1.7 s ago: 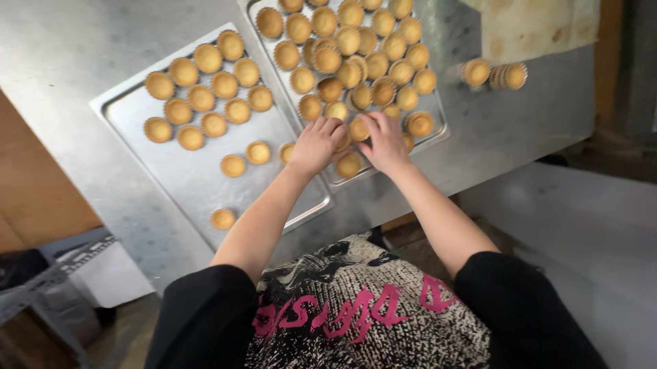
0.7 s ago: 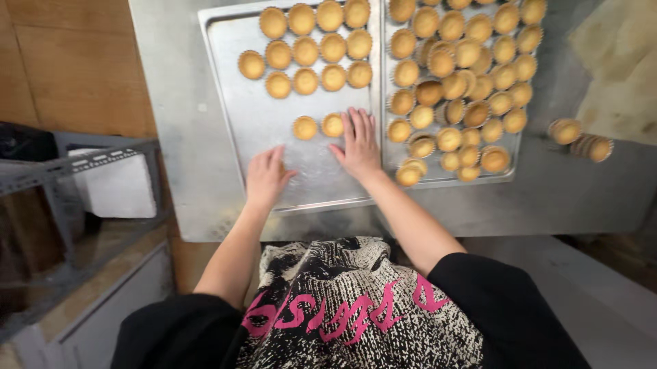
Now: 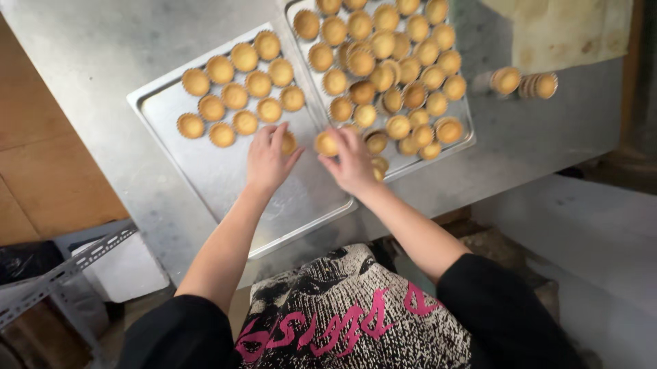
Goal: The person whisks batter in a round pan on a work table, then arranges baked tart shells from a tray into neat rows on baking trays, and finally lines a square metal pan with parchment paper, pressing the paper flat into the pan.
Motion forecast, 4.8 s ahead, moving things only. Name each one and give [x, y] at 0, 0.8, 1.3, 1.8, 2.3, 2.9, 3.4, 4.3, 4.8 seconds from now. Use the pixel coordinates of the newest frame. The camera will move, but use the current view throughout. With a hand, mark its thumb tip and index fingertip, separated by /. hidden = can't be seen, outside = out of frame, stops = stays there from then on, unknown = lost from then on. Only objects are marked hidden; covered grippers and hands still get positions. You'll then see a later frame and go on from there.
tart shell: [211, 108] [211, 108] [213, 109] [237, 168] [235, 170] [293, 134] hidden hidden hidden
tart shell: [234, 96] [234, 96] [234, 96] [234, 96] [234, 96] [234, 96] [234, 96] [234, 96] [256, 140]
tart shell: [258, 84] [258, 84] [264, 87] [291, 143] [289, 142] [366, 112] hidden hidden hidden
tart shell: [280, 72] [280, 72] [284, 78] [300, 147] hidden hidden hidden hidden hidden
tart shell: [222, 134] [222, 134] [231, 167] [239, 196] [250, 207] stops
tart shell: [244, 122] [244, 122] [246, 127] [267, 167] stops
tart shell: [269, 110] [269, 110] [269, 117] [284, 185] [284, 185] [284, 185] [286, 184] [289, 184] [308, 193]
tart shell: [292, 98] hidden hidden [307, 176] [308, 184] [308, 184] hidden hidden hidden
tart shell: [287, 142] [304, 23] hidden hidden hidden hidden hidden hidden hidden
tart shell: [326, 144] [380, 24] hidden hidden hidden hidden hidden hidden hidden
left hand: [301, 150]/[283, 122] [324, 56]/[307, 33] [257, 132]/[234, 104] [249, 180]/[232, 157] [247, 183]/[236, 149] [306, 145]/[286, 120] [404, 57]/[391, 15] [270, 178]/[268, 146] [278, 156]/[272, 120]
right hand: [321, 157]/[330, 130] [362, 36]/outside [274, 123]/[272, 86] [307, 154]/[307, 128] [292, 162]/[283, 127] [354, 123]/[368, 94] [389, 81]/[409, 43] [296, 203]/[295, 165] [305, 203]/[310, 177]

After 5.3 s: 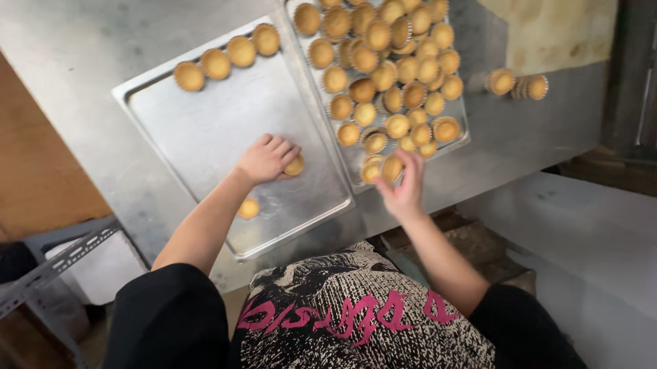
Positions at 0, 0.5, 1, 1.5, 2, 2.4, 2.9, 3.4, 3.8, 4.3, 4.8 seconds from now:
tart shell: [215, 64] [215, 64] [215, 64] [215, 64] [215, 68] [218, 68] [273, 112] [299, 123] [338, 88] hidden hidden
tart shell: [241, 51] [241, 51] [241, 51] [241, 51] [242, 75] [314, 167] [413, 135] [393, 128] stops
tart shell: [292, 164] [387, 108] hidden hidden hidden hidden hidden hidden hidden hidden hidden
tart shell: [391, 167] [391, 80] [381, 80] hidden hidden hidden hidden hidden hidden hidden hidden
left hand: [294, 178]/[299, 149] [379, 134]/[378, 95] [294, 173]/[269, 152] [257, 182]/[245, 168] [233, 91]/[206, 42] [232, 88]/[215, 55] [268, 126]/[259, 111] [302, 144]/[285, 113] [333, 114]/[314, 83] [396, 103]/[396, 59] [383, 118]/[385, 90]
right hand: [375, 177]/[400, 153] [381, 97]/[395, 63] [384, 115]/[406, 82] [254, 84]/[244, 30] [249, 92]/[248, 55] [309, 178]/[316, 150] [394, 143]/[412, 119] [377, 140]/[392, 110] [408, 107]/[426, 84] [399, 30]/[403, 13] [431, 91]/[440, 74]

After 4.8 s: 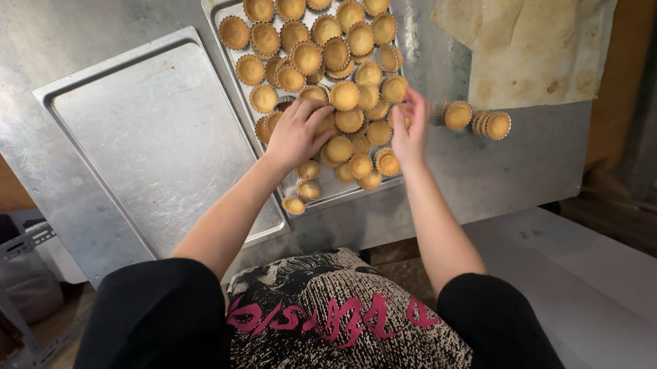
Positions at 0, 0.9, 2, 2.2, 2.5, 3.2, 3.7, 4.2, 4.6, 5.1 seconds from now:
metal baking tray: [164, 154] [174, 161] [192, 146] [225, 142] [228, 149] [208, 164] [233, 191] stops
left hand: [332, 135]/[332, 105] [224, 237]/[225, 247] [91, 249]/[95, 246] [84, 215]/[88, 212] [29, 160]/[36, 156] [50, 91]/[50, 84] [62, 10]/[81, 11] [103, 83]/[111, 80] [114, 103]/[115, 104] [124, 196]/[112, 185]
right hand: [395, 109]/[407, 91] [285, 206]/[283, 208] [182, 196]/[199, 167] [190, 188]/[214, 170] [184, 177]/[211, 170] [120, 117]/[137, 116] [49, 37]/[67, 36] [142, 111]/[150, 108] [98, 177]/[110, 176] [113, 285]/[123, 279]

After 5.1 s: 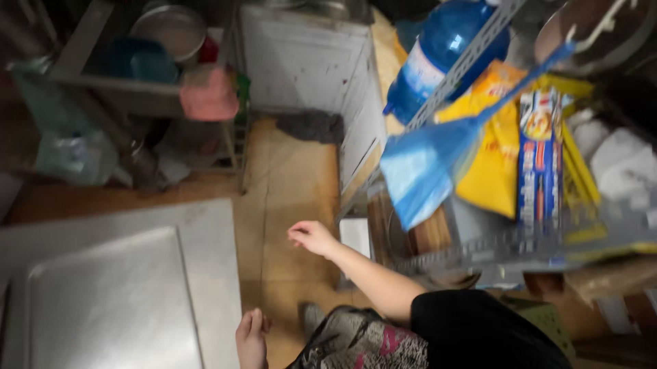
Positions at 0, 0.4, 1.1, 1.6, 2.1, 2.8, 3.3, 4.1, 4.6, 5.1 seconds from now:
larger square metal pan: hidden hidden hidden outside outside outside [374, 23] [208, 209] outside outside
smaller square metal pan: hidden hidden hidden hidden outside [389, 5] [356, 73] [229, 206] [142, 296] [137, 260]
left hand: [257, 310]/[263, 321] [251, 221]/[256, 230] [398, 11]/outside outside outside [349, 28]/[352, 22] [369, 52]/[388, 52] [275, 251]/[273, 259] outside outside
right hand: [292, 232]/[289, 232] [283, 181]/[281, 182] [384, 72]/[382, 71] [420, 79]/[420, 81] [430, 40]/[431, 41] [386, 21]/[396, 40] [315, 72]/[331, 113] [191, 201]/[192, 223] [144, 251]/[135, 264] [192, 242]/[189, 244]

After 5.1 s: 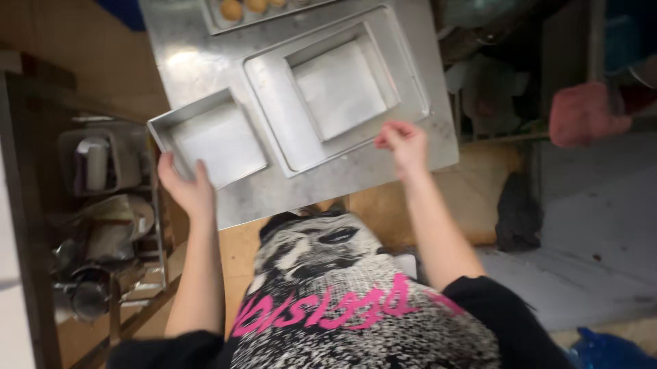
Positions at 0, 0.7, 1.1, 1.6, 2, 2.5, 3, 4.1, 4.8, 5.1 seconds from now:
larger square metal pan: [209, 141] [255, 133] stops
blue parchment paper box: hidden outside outside outside [328, 339] [292, 222] [296, 182] [336, 129] [424, 101] [420, 89]
left hand: [200, 158]/[169, 146] [378, 250]/[392, 239] outside outside [357, 314]/[368, 338] [301, 217]/[288, 173] [302, 177]/[275, 154] [303, 129]/[303, 129] [382, 115]/[381, 115] [352, 109]/[349, 111]
right hand: [387, 130]/[385, 127] outside outside outside [374, 345]/[392, 351] [296, 223]/[306, 196] [341, 179]/[328, 166] [343, 132]/[336, 130] [429, 116]/[416, 106] [427, 103]/[410, 96]

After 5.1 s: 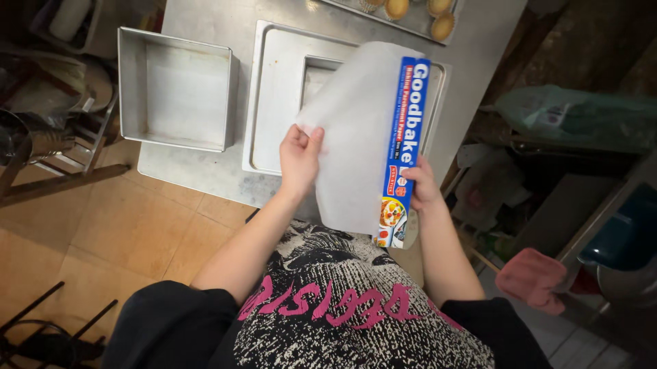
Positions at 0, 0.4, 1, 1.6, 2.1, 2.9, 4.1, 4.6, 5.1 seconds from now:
blue parchment paper box: [404, 154] [408, 143] [409, 135] [414, 134] [437, 165] [348, 175] [404, 239] [562, 290] [465, 147]
parchment paper sheet: [351, 138] [339, 133] [341, 120] [339, 119] [373, 136] [311, 151] [332, 189] [303, 155] [298, 156]
left hand: [319, 128]/[317, 127] [292, 107]/[288, 116] [292, 105]/[289, 114] [288, 90]/[293, 94] [319, 86]/[316, 65] [325, 180]/[329, 162] [259, 113]/[267, 106] [206, 102]/[210, 93] [222, 122]/[217, 112]
right hand: [404, 171]/[396, 150] [397, 157]/[403, 139] [397, 148]/[407, 131] [406, 143]/[408, 132] [432, 170]/[410, 155] [358, 188]/[339, 165] [402, 256]/[383, 189] [578, 309]/[573, 263] [466, 139]/[477, 130]

